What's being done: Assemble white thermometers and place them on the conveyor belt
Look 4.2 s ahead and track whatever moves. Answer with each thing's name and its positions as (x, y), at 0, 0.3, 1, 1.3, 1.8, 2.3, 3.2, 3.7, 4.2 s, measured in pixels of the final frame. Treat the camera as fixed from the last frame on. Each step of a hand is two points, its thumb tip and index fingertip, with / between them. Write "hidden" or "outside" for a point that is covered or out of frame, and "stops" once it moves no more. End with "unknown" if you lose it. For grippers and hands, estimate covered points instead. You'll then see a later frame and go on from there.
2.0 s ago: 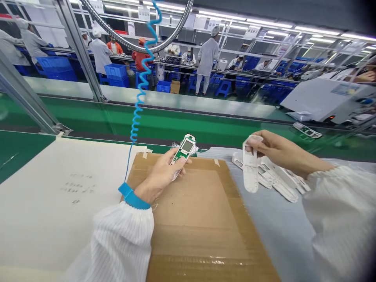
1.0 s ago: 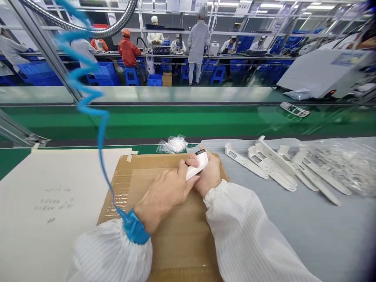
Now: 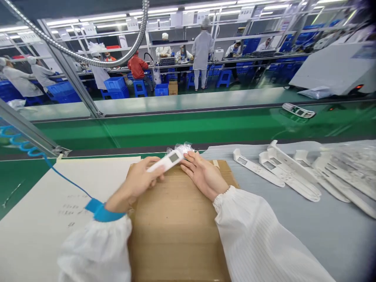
white thermometer body with circuit board: (166, 163) (133, 132) (122, 131) stops
white thermometer front cover: (166, 163) (133, 132) (122, 131) stops
white thermometer front cover: (292, 164) (292, 164) (292, 164) (298, 161) (312, 157) (260, 189) (260, 189) (260, 177) hidden
white thermometer front cover: (258, 169) (258, 169) (258, 169) (258, 169) (258, 169) (258, 169) (265, 161) (267, 165) hidden
left hand: (166, 165)/(163, 159) (140, 131)/(138, 128) (163, 159)/(161, 160) (166, 159)/(165, 161) (165, 160)/(166, 161) stops
right hand: (195, 150)/(191, 152) (194, 152)/(191, 154) (192, 155)/(192, 152) (267, 153)/(263, 145) (321, 168)/(311, 168) (294, 166)/(295, 166) (262, 168)/(267, 169) (253, 176)/(260, 177) (206, 151)/(204, 147)

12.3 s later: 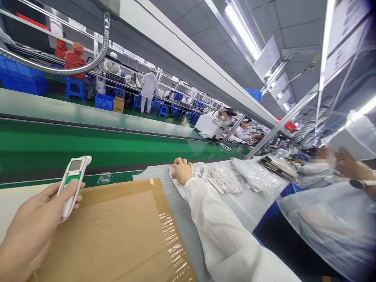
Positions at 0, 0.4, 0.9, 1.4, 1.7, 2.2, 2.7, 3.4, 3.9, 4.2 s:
white thermometer body with circuit board: (73, 185) (82, 179) (80, 174) (120, 179) (122, 177) (121, 179) (101, 184) (83, 176) (71, 146) (29, 151)
white thermometer front cover: (178, 183) (144, 168) (101, 179) (123, 178) (122, 177) (121, 179) (101, 184) (83, 176) (71, 146) (29, 151)
left hand: (82, 179)/(82, 188) (100, 179)/(94, 179) (75, 176)/(79, 184) (110, 190)/(112, 183) (115, 192)/(116, 180) (117, 195)/(108, 190) (120, 193)/(118, 177) (72, 178)/(64, 170) (59, 153)/(53, 153) (77, 166)/(75, 165)
right hand: (175, 173)/(172, 169) (153, 155)/(154, 155) (120, 181)/(115, 176) (120, 184)/(116, 178) (125, 176)/(120, 177) (135, 167)/(125, 174) (125, 172)/(116, 179) (129, 174)/(127, 175) (132, 172)/(128, 174) (127, 178)/(126, 176)

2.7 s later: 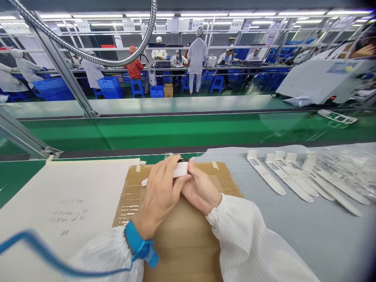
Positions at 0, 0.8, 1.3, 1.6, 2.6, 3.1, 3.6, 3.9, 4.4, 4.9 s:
white thermometer body with circuit board: (173, 172) (141, 156) (133, 131) (60, 127) stops
white thermometer front cover: (173, 172) (141, 156) (133, 131) (60, 127) stops
left hand: (184, 174)/(180, 158) (145, 156)/(140, 150) (135, 137)/(131, 137) (147, 147)/(145, 146) (173, 172)/(176, 174) (164, 161)/(165, 159) (177, 171)/(179, 171) (166, 168)/(168, 170) (175, 172)/(177, 174) (174, 173)/(178, 173)
right hand: (186, 154)/(178, 160) (189, 156)/(187, 157) (193, 154)/(188, 156) (188, 160)/(186, 158) (182, 169)/(183, 161) (128, 247)/(127, 240) (161, 190)/(161, 183) (182, 164)/(182, 159) (183, 168)/(184, 160) (181, 168)/(182, 162)

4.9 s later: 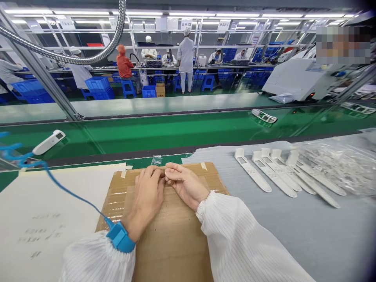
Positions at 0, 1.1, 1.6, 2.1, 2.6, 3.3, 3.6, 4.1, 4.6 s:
left hand: (162, 177)/(166, 177) (161, 177)/(166, 177) (161, 177)/(166, 178) (160, 178)/(167, 178) (162, 179)/(167, 179) (159, 177)/(161, 179) (154, 175)/(156, 176) (155, 175)/(158, 173) (157, 172)/(151, 156)

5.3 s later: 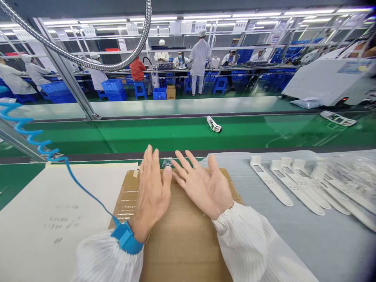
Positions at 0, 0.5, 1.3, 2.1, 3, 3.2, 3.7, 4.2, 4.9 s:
white thermometer body with circuit board: (214, 125) (214, 125) (194, 125) (183, 163) (182, 178) (185, 179) (172, 165) (158, 162) (175, 170)
left hand: (169, 170)/(159, 149) (214, 211)/(225, 186) (174, 175)/(171, 167) (175, 171)/(168, 157) (195, 184)/(189, 176) (198, 190)/(190, 179) (178, 176)/(176, 168) (161, 168)/(160, 164) (189, 183)/(183, 172)
right hand: (210, 152)/(189, 150) (209, 155)/(181, 150) (199, 138)/(197, 134) (197, 147)/(192, 147) (208, 159)/(208, 163) (206, 160)/(209, 160) (200, 166)/(200, 169) (178, 159)/(179, 158) (261, 176)/(269, 179)

